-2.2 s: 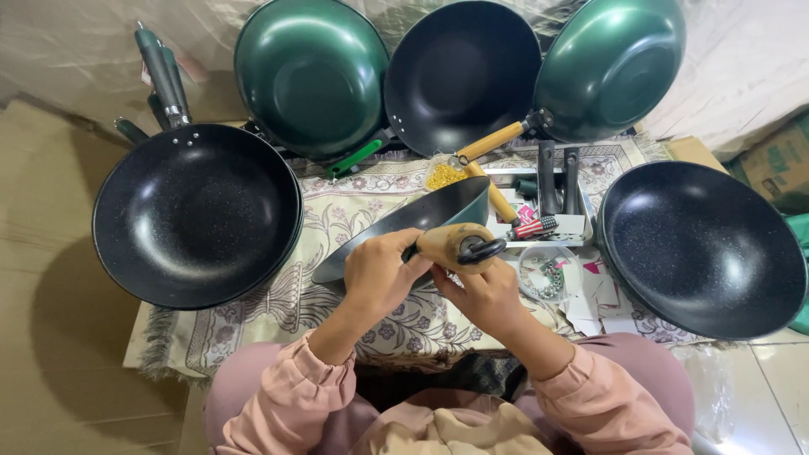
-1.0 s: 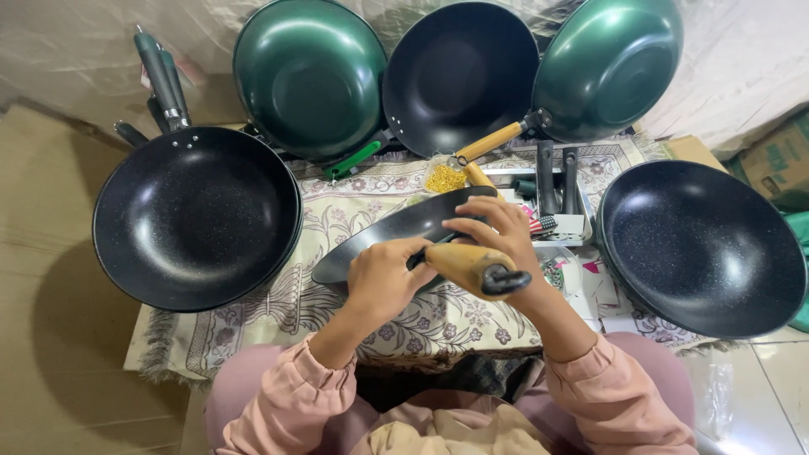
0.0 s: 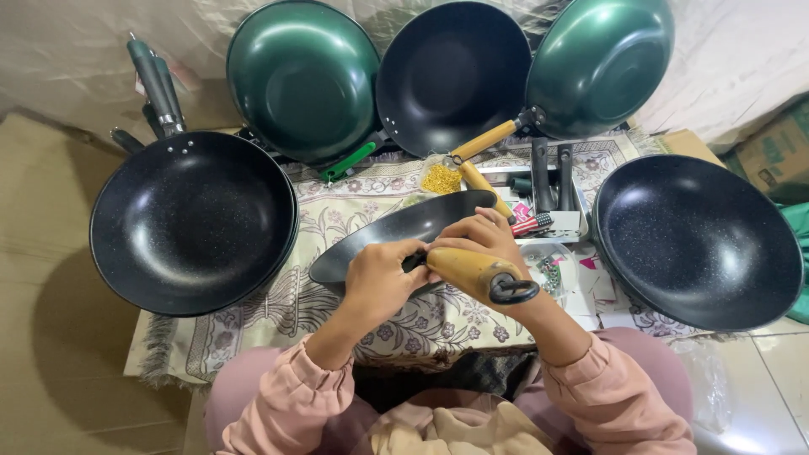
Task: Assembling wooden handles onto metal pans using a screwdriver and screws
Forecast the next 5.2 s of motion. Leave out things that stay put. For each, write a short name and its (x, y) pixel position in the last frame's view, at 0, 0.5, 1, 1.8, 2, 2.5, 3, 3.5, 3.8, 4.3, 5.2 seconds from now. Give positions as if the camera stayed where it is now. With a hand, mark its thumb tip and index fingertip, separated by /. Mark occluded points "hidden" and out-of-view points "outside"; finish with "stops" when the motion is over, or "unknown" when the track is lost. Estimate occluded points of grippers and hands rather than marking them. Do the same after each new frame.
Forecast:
green and black pan with wooden handle: (399, 230) (401, 226) (405, 230) (422, 244) (421, 246) (419, 249) (409, 248) (401, 235) (394, 236) (390, 232) (395, 239)
left hand: (431, 275)/(429, 257) (422, 282)/(437, 237) (425, 275)/(431, 232) (410, 241)/(405, 208) (409, 242)/(404, 210) (410, 245)/(407, 214) (412, 253)/(408, 216) (416, 267)/(410, 222) (417, 270)/(398, 215) (412, 267)/(388, 207) (414, 268)/(388, 218)
right hand: (434, 273)/(428, 251) (439, 268)/(438, 242) (440, 268)/(446, 239) (542, 262)/(538, 258) (545, 261)/(538, 260) (544, 261)/(544, 263) (546, 252)/(548, 255) (440, 189)/(433, 180) (409, 240)/(403, 239) (411, 246)/(400, 245) (410, 246)/(401, 246)

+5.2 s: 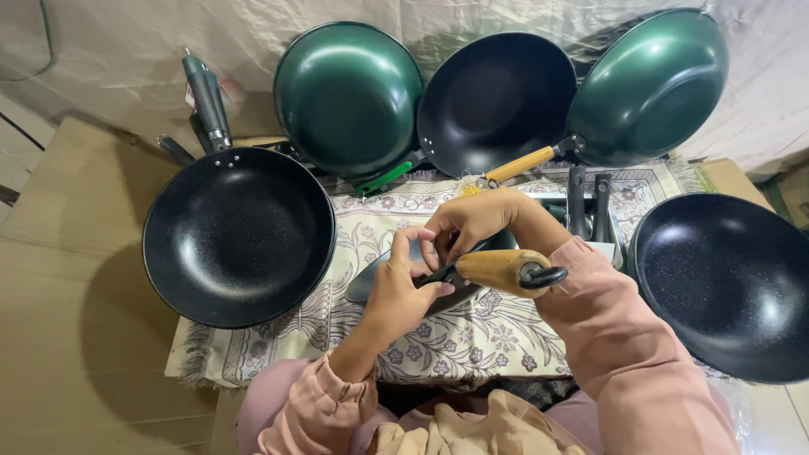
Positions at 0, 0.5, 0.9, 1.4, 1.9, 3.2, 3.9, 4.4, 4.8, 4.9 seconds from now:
green and black pan with wooden handle: (432, 263) (432, 264) (432, 259) (433, 251) (435, 248) (442, 247) (441, 245) (440, 245) (431, 242) (432, 242)
left hand: (449, 293)/(427, 243) (448, 285)/(432, 249) (453, 284)/(439, 251) (456, 283)/(445, 256) (449, 277)/(443, 265) (442, 247)/(442, 262) (438, 246)/(438, 260) (439, 250)/(439, 259) stops
right hand: (446, 271)/(437, 270) (449, 257)/(432, 258) (462, 249)/(439, 246) (483, 271)/(429, 235) (467, 264)/(433, 227) (573, 295)/(570, 290) (566, 296)/(562, 290) (563, 296)/(562, 290) stops

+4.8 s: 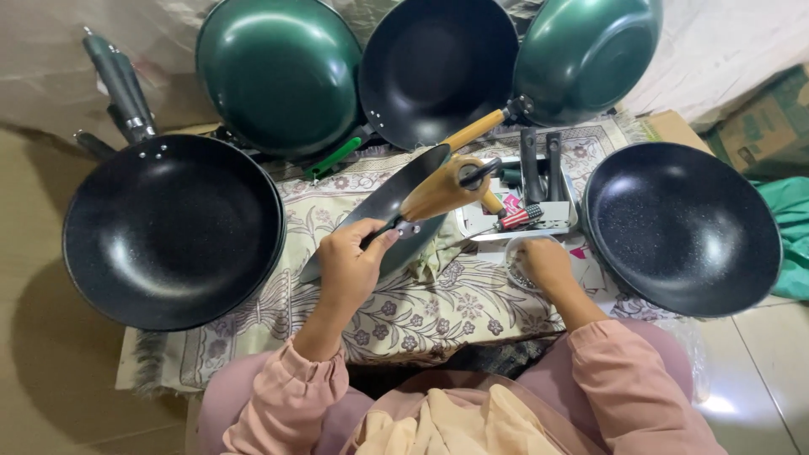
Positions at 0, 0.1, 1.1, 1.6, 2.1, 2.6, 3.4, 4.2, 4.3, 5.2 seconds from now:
green and black pan with wooden handle: (382, 217) (383, 217) (370, 216) stops
right hand: (523, 258)/(522, 253) (520, 259)/(523, 255) (406, 246)/(406, 235) (400, 238)/(398, 234) (404, 236)/(398, 235) (402, 237)/(397, 233) stops

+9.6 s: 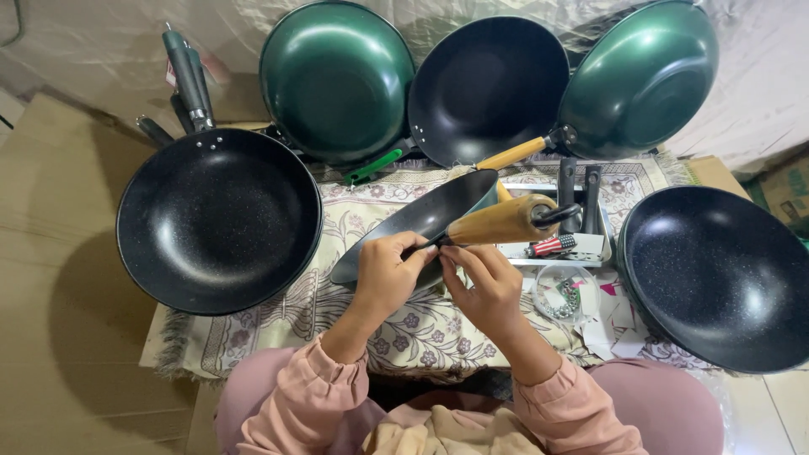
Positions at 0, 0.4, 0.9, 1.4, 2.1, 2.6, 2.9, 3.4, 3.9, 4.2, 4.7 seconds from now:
left hand: (431, 248)/(435, 253) (431, 249)/(435, 254) (431, 248)/(435, 254) (432, 249)/(434, 255) (432, 249)/(433, 253) (432, 249)/(434, 252) (432, 248)/(435, 252) (434, 249)/(437, 251) (434, 249)/(437, 245) (436, 248)/(440, 239) (433, 248)/(443, 232)

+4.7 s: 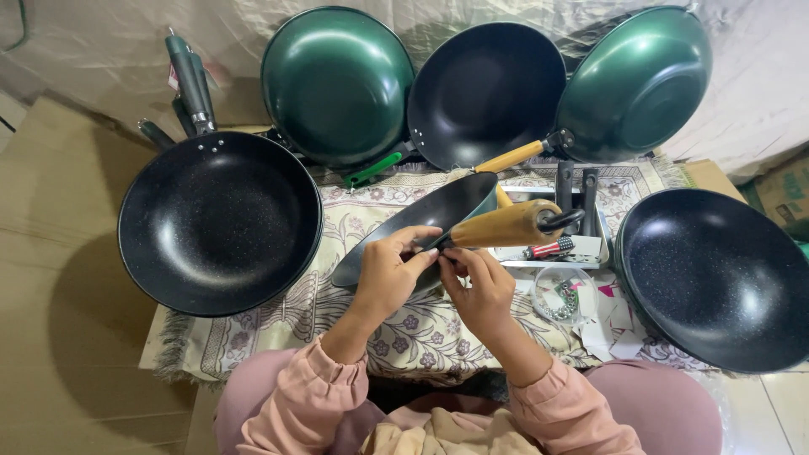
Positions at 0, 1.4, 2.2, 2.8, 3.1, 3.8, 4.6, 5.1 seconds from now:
green and black pan with wooden handle: (415, 225) (443, 250) (433, 250) (420, 260) (420, 262) (422, 282) (435, 298) (436, 297)
left hand: (432, 249)/(441, 233) (477, 310)/(498, 262) (470, 341)/(487, 314) (472, 338)/(474, 317) (470, 326)/(464, 310) (386, 255)/(365, 219) (386, 267)/(360, 229) (385, 262)/(359, 237)
right hand: (445, 252)/(446, 250) (514, 266)/(518, 273) (519, 255)/(528, 256) (492, 286)/(503, 255) (498, 292)/(504, 265) (488, 287)/(507, 248) (506, 256)/(509, 245) (511, 269)/(517, 254)

